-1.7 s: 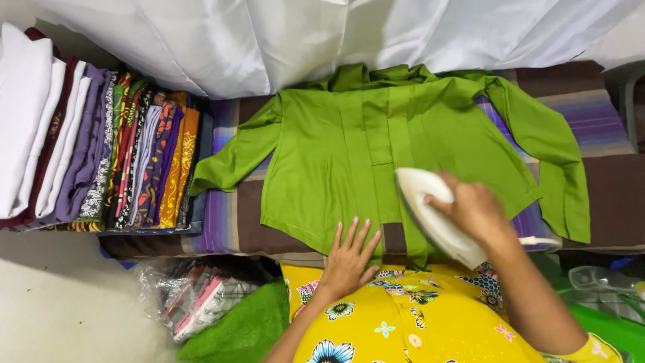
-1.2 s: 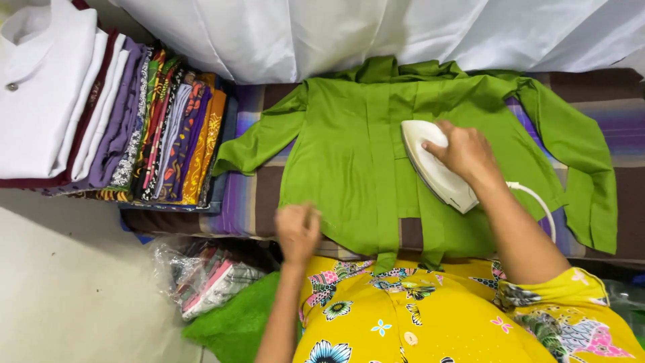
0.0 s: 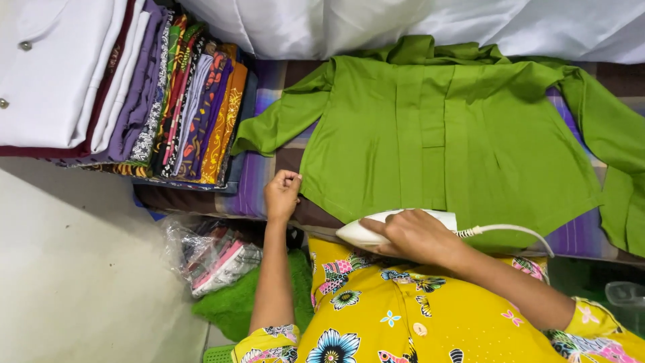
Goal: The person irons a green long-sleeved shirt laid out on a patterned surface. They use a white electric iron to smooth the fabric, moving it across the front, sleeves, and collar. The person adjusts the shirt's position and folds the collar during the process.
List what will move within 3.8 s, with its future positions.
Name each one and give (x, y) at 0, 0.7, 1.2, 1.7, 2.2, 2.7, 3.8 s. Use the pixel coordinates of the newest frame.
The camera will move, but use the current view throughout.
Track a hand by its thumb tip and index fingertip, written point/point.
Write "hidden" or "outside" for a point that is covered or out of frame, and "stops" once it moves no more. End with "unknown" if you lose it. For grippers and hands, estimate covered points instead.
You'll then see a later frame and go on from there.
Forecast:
white electric iron: (397, 231) (364, 153) (357, 186) (408, 234) (472, 163) (403, 151) (400, 167)
right hand: (379, 241)/(363, 217) (341, 146)/(342, 129) (333, 180)/(330, 160) (384, 237)/(378, 211) (442, 152)/(449, 121) (386, 138)/(387, 118) (377, 159)/(381, 138)

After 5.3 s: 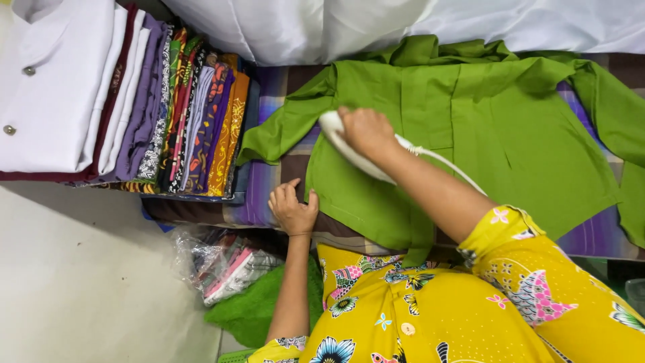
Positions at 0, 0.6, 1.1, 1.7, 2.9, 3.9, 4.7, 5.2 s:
white electric iron: (363, 147) (356, 172) (364, 140) (369, 200) (529, 272) (496, 222) (480, 209) (484, 207)
left hand: (310, 193)/(298, 182) (308, 190)/(309, 178) (308, 192)/(307, 183) (306, 188)/(282, 174) (371, 196)/(356, 173) (425, 223)/(421, 210) (374, 199)/(375, 188) (388, 200)/(390, 190)
right hand: (335, 135)/(343, 124) (334, 168)/(337, 158) (341, 128)/(350, 113) (340, 193)/(342, 175) (516, 268)/(500, 233) (479, 201)/(479, 179) (463, 206)/(446, 183) (463, 201)/(452, 175)

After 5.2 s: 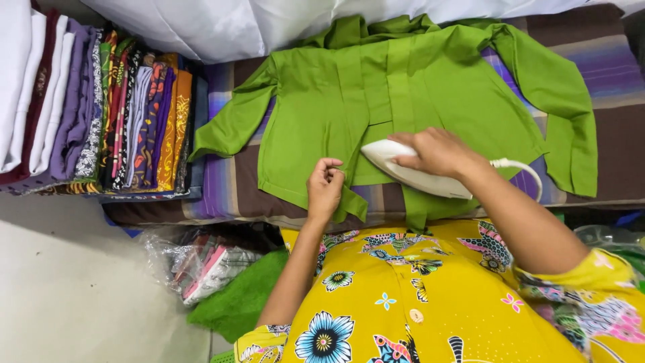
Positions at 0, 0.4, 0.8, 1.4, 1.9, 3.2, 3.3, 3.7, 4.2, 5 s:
white electric iron: (419, 168) (452, 197) (414, 148) (382, 150) (382, 147) (423, 162) (425, 173) (443, 188) (418, 107) (459, 140)
left hand: (339, 176)/(340, 165) (363, 188)/(361, 175) (384, 229)/(385, 222) (369, 227)/(358, 219) (375, 246)/(370, 245) (377, 183)/(362, 151) (375, 176)/(364, 147) (385, 183)/(375, 149) (393, 199)/(394, 160) (399, 216)/(409, 173)
right hand: (399, 164)/(389, 142) (431, 190)/(415, 174) (395, 139)/(388, 116) (366, 151)/(352, 129) (358, 153)/(353, 130) (400, 166)/(394, 144) (404, 182)/(396, 160) (430, 185)/(424, 162) (395, 95)/(406, 79) (434, 127)/(448, 112)

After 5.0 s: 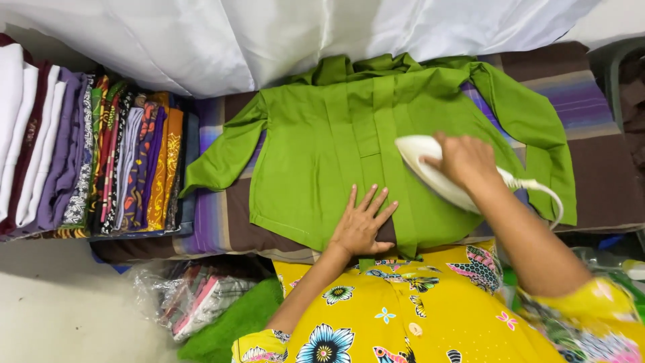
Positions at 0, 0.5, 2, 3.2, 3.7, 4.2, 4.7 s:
white electric iron: (445, 173) (472, 248) (479, 131) (467, 140) (457, 223) (437, 151) (459, 226)
right hand: (421, 161)/(434, 146) (450, 244)/(458, 214) (461, 109)/(489, 105) (449, 120)/(474, 112) (435, 208)/(454, 200) (418, 135)/(436, 123) (444, 222)/(449, 204)

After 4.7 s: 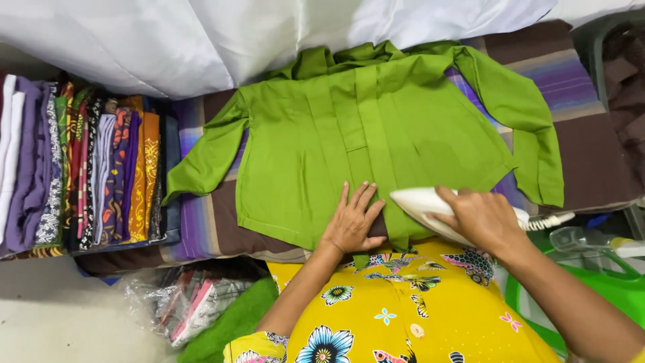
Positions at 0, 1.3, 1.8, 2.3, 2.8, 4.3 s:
white electric iron: (450, 215) (441, 165) (439, 169) (449, 193) (446, 168) (432, 194)
left hand: (382, 238)/(383, 201) (384, 240)/(385, 207) (387, 205)/(376, 166) (385, 156)/(383, 128) (398, 220)/(395, 190) (393, 245)/(394, 203)
right hand: (434, 213)/(439, 193) (421, 158)/(431, 141) (416, 157)/(431, 144) (432, 186)/(447, 175) (425, 158)/(441, 145) (428, 161)/(422, 145)

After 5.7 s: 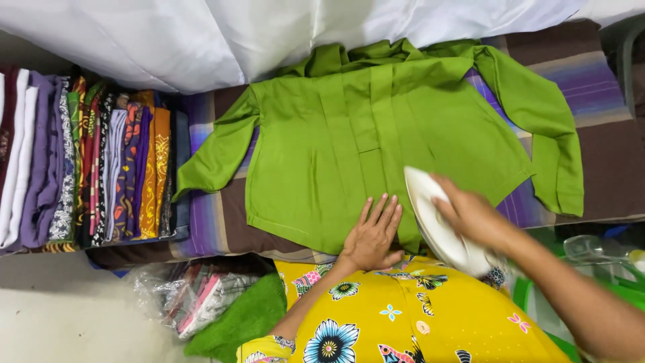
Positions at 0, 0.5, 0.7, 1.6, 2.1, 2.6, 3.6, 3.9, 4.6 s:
white electric iron: (446, 223) (453, 165) (495, 164) (442, 184) (462, 237) (415, 195) (340, 237) (329, 165) (290, 211)
left hand: (403, 253)/(401, 207) (407, 191)/(396, 157) (413, 195)/(400, 158) (407, 257)/(416, 245) (347, 237)/(348, 228) (301, 220)/(281, 199) (258, 204)/(247, 197) (252, 205)/(243, 199) (238, 209)/(229, 205)
right hand: (435, 206)/(428, 182) (446, 137)/(445, 119) (490, 127)/(491, 109) (435, 162)/(425, 140) (451, 223)/(455, 186) (395, 185)/(398, 150) (322, 232)/(305, 206) (306, 156)/(298, 131) (262, 207)/(255, 183)

